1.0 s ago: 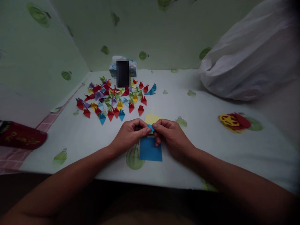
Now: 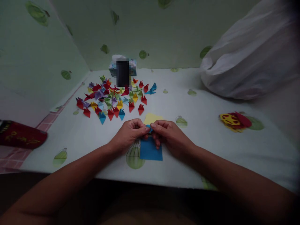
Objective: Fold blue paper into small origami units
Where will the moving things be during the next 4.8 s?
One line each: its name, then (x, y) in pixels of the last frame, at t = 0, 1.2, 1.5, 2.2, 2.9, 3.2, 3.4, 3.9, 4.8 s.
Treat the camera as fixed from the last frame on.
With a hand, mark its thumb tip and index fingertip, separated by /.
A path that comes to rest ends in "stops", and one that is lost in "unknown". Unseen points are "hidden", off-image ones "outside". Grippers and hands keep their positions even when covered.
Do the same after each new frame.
small folded blue paper: (150, 129) (147, 124) (148, 126) stops
left hand: (152, 129)/(144, 132) (146, 124)/(142, 116) (148, 127)/(145, 117) (150, 125)/(147, 125) (147, 125)/(146, 124) (147, 125)/(145, 127) (147, 126)/(145, 127) (145, 124)/(146, 119) (146, 126)/(146, 124)

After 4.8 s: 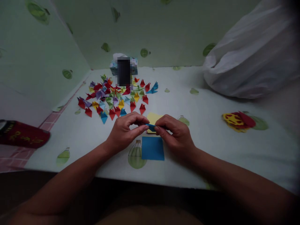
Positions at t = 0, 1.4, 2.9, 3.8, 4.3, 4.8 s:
left hand: (148, 126)/(148, 124) (150, 127)/(149, 118) (150, 125)/(146, 130) (148, 120)/(148, 124) (149, 122)/(145, 125) (149, 122)/(145, 129)

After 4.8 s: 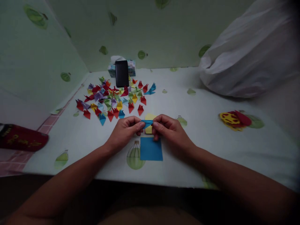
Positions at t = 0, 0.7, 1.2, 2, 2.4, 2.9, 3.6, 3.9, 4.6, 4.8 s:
small folded blue paper: (148, 124) (149, 127) (149, 128) (149, 127) (149, 128) stops
left hand: (146, 123)/(142, 129) (149, 129)/(148, 124) (148, 129)/(145, 128) (147, 128)/(144, 126) (148, 128)/(143, 127) (150, 130)/(144, 129) (146, 126)/(145, 120) (149, 127)/(147, 127) (150, 128)/(148, 134) (149, 128)/(146, 134)
right hand: (152, 122)/(155, 128) (153, 123)/(156, 131) (152, 125)/(155, 132) (151, 127)/(155, 131) (151, 128)/(153, 132) (149, 128)/(154, 133) (152, 125)/(157, 131) (151, 127)/(156, 132) (150, 127)/(153, 134) (150, 126)/(152, 133)

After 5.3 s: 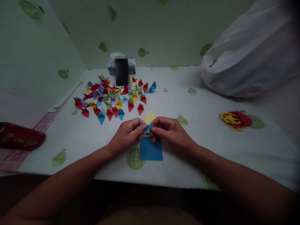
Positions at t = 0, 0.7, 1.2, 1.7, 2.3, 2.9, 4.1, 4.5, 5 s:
small folded blue paper: (148, 129) (149, 128) (149, 131) (149, 127) (149, 124) (149, 118) (151, 132) (149, 133) (148, 127)
left hand: (148, 126)/(146, 132) (150, 129)/(147, 133) (151, 128)/(149, 135) (148, 125)/(143, 132) (145, 122)/(140, 129) (152, 126)/(150, 127) (154, 135)/(149, 133) (153, 138)/(148, 137) (151, 127)/(145, 129)
right hand: (150, 130)/(152, 130) (150, 129)/(154, 132) (149, 128)/(155, 135) (151, 124)/(157, 131) (153, 121)/(157, 128) (157, 118)/(158, 124) (151, 127)/(153, 130) (150, 128)/(153, 131) (151, 123)/(151, 129)

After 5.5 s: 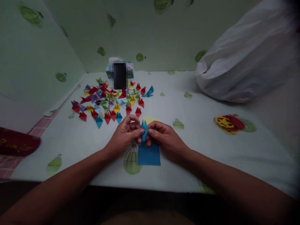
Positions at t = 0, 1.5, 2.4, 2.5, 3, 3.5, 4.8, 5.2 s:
left hand: (147, 130)/(139, 125) (147, 133)/(144, 130) (148, 133)/(144, 128) (149, 133)/(144, 128) (149, 133)/(143, 129) (149, 133)/(145, 132) (146, 132)/(144, 132) (146, 133)/(146, 135)
right hand: (147, 130)/(147, 132) (148, 133)/(151, 133) (148, 133)/(150, 132) (148, 133)/(151, 130) (148, 130)/(152, 133) (148, 132)/(151, 134) (147, 133)/(149, 128) (146, 134)/(152, 138)

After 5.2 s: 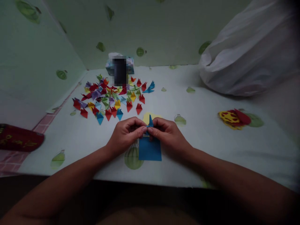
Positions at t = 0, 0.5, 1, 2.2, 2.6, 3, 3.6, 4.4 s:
left hand: (147, 128)/(147, 130) (147, 126)/(144, 128) (148, 130)/(148, 129) (146, 129)/(148, 130) (148, 130)/(148, 124) (147, 130)/(149, 127) (149, 133)/(152, 130) (149, 133)/(149, 132)
right hand: (146, 129)/(152, 133) (147, 128)/(149, 130) (149, 124)/(150, 125) (147, 125)/(150, 126) (147, 127)/(147, 128) (149, 129)/(149, 131) stops

